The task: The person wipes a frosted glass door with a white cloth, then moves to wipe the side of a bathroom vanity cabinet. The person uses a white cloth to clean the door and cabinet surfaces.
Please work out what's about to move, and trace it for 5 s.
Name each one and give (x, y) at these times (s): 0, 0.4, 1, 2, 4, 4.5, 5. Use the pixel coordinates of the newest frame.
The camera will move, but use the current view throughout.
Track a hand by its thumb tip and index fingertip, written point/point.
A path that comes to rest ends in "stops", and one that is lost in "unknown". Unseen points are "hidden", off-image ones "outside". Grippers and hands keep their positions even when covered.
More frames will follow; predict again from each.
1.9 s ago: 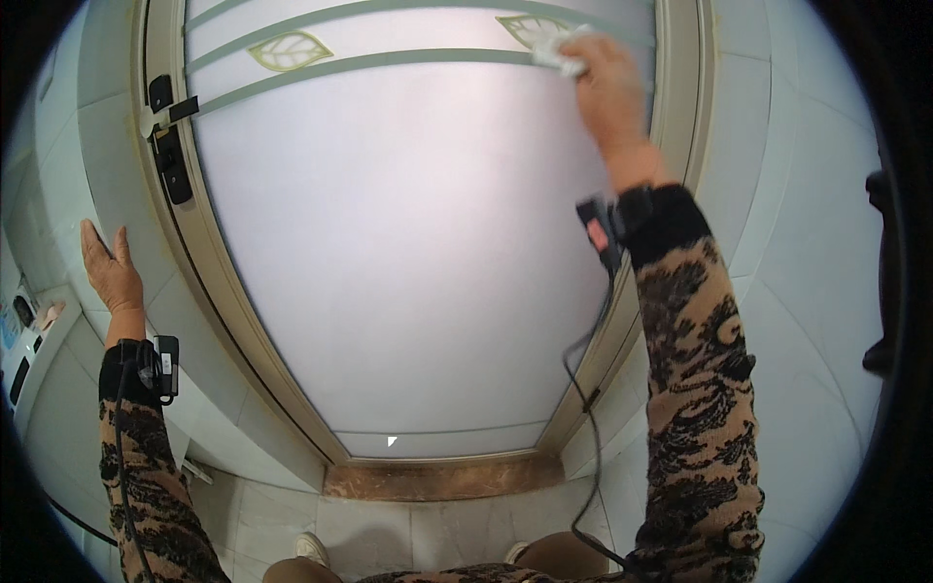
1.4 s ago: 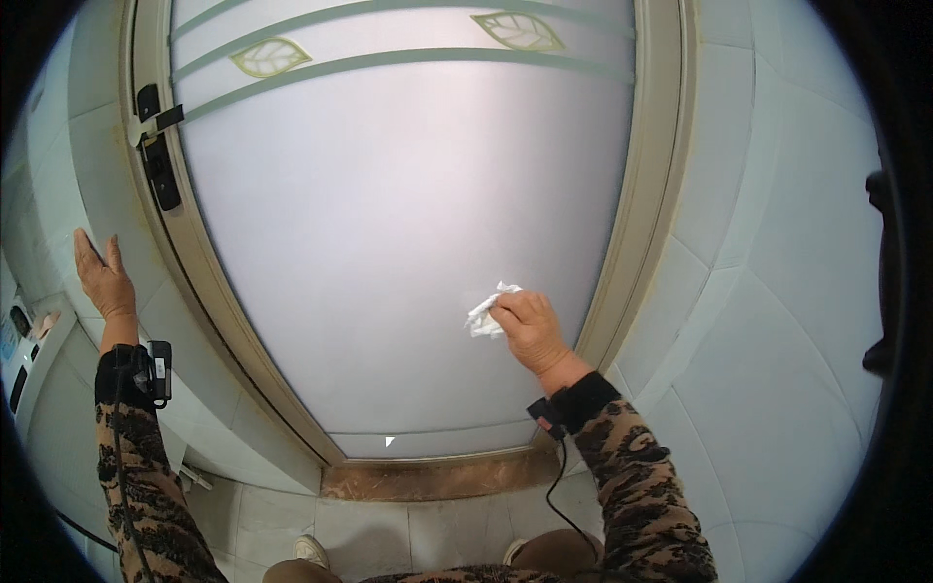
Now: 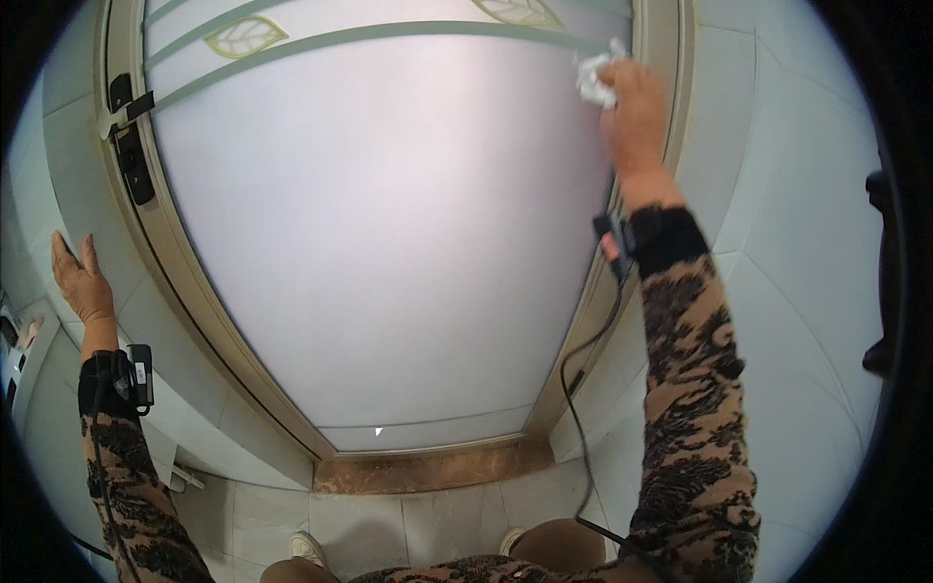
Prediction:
crumpled white cloth: (599, 76) (543, 273) (551, 121) (537, 152) (394, 346) (424, 310) (397, 407)
left hand: (85, 237)/(57, 230) (92, 235)/(63, 229) (89, 230)/(57, 226) (107, 217)/(73, 211) (75, 215)/(47, 205) unknown
right hand: (615, 96)/(604, 80) (553, 275)/(543, 268) (550, 134)/(544, 112) (532, 170)/(524, 152) (411, 347)/(404, 344) (436, 320)/(422, 308) (410, 405)/(404, 399)

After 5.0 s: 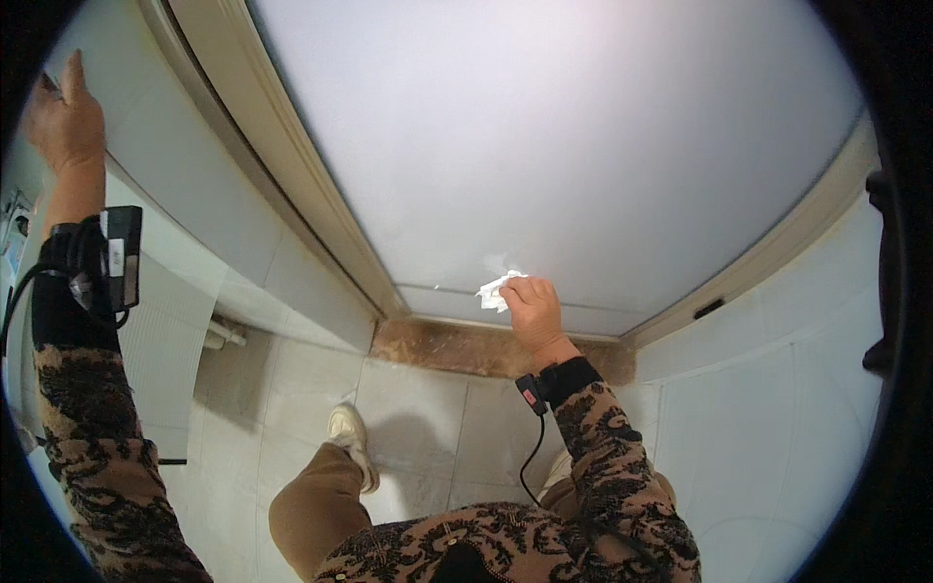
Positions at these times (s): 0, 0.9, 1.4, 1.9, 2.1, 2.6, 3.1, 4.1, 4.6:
crumpled white cloth: (499, 291) (548, 279) (827, 66) (766, 228) (711, 269) (670, 109) (679, 260) (656, 271) (670, 283)
right hand: (514, 293)/(510, 284) (553, 288)/(553, 283) (832, 86)/(829, 68) (758, 233)/(769, 228) (710, 265)/(721, 262) (656, 127)/(675, 109) (675, 261)/(687, 259) (652, 268)/(664, 267) (663, 283)/(665, 281)

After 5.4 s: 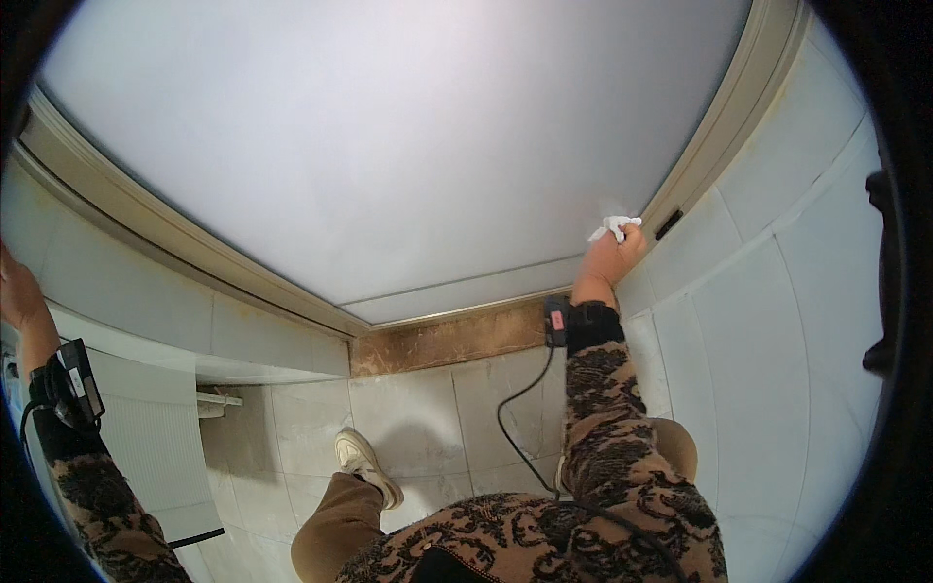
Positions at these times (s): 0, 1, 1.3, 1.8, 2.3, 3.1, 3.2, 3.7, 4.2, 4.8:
crumpled white cloth: (615, 227) (596, 242) (487, 269) (368, 268) hidden (207, 219) (237, 233) (321, 252) (438, 400) (287, 571)
right hand: (610, 229)/(615, 222) (597, 245)/(601, 239) (487, 269)/(500, 265) (364, 266)/(367, 263) unknown

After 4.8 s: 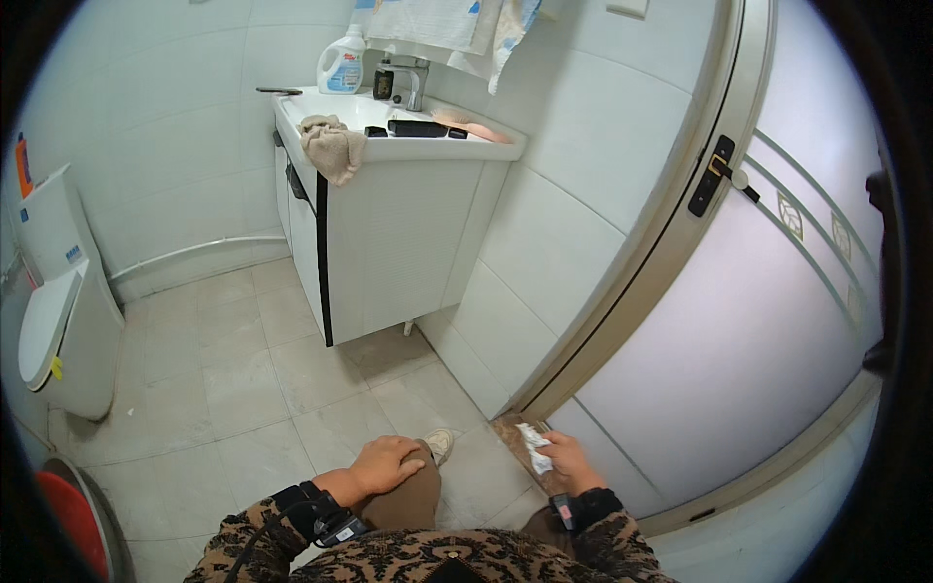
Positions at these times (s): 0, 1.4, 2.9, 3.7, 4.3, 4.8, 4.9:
crumpled white cloth: (534, 446) (421, 420) (403, 432) (242, 427) (221, 422) (185, 490) (184, 492)
left hand: (420, 465)/(418, 449) (272, 570)/(274, 566) outside (205, 468)/(220, 475) (210, 431)/(227, 431) (179, 494)/(188, 494) (178, 502)/(186, 502)
right hand: (537, 451)/(533, 443) (421, 418)/(420, 416) (393, 431)/(396, 435) (239, 423)/(235, 429) (217, 397)/(219, 396) (144, 410)/(142, 410) (138, 413)/(137, 414)

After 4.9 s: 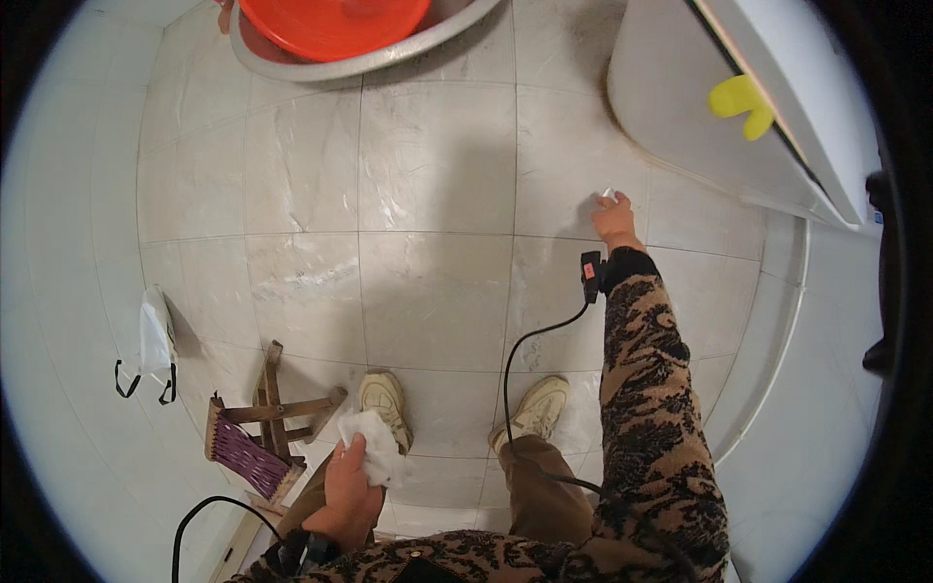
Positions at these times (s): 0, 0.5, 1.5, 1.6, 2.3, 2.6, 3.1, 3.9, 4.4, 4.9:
crumpled white cloth: (375, 446) (413, 435) outside outside hidden outside outside (567, 555) (514, 538) (526, 521)
small white paper scrap: (608, 194) (588, 261) hidden hidden hidden hidden hidden hidden hidden hidden
left hand: (362, 427)/(372, 416) (399, 431)/(402, 423) unknown
right hand: (597, 203)/(598, 195) (586, 290)/(586, 278) unknown

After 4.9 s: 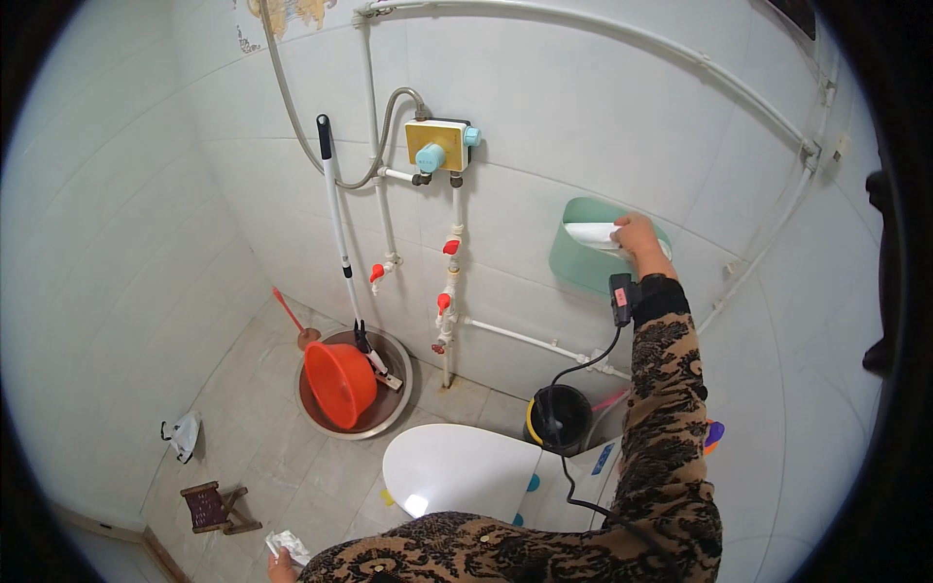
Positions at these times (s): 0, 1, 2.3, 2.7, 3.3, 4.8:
crumpled white cloth: (289, 547) (204, 544) outside hidden hidden hidden
left hand: (283, 547)/(280, 554) (190, 544)/(192, 533) unknown
right hand: (613, 233)/(617, 222) (318, 467)/(314, 462) outside unknown

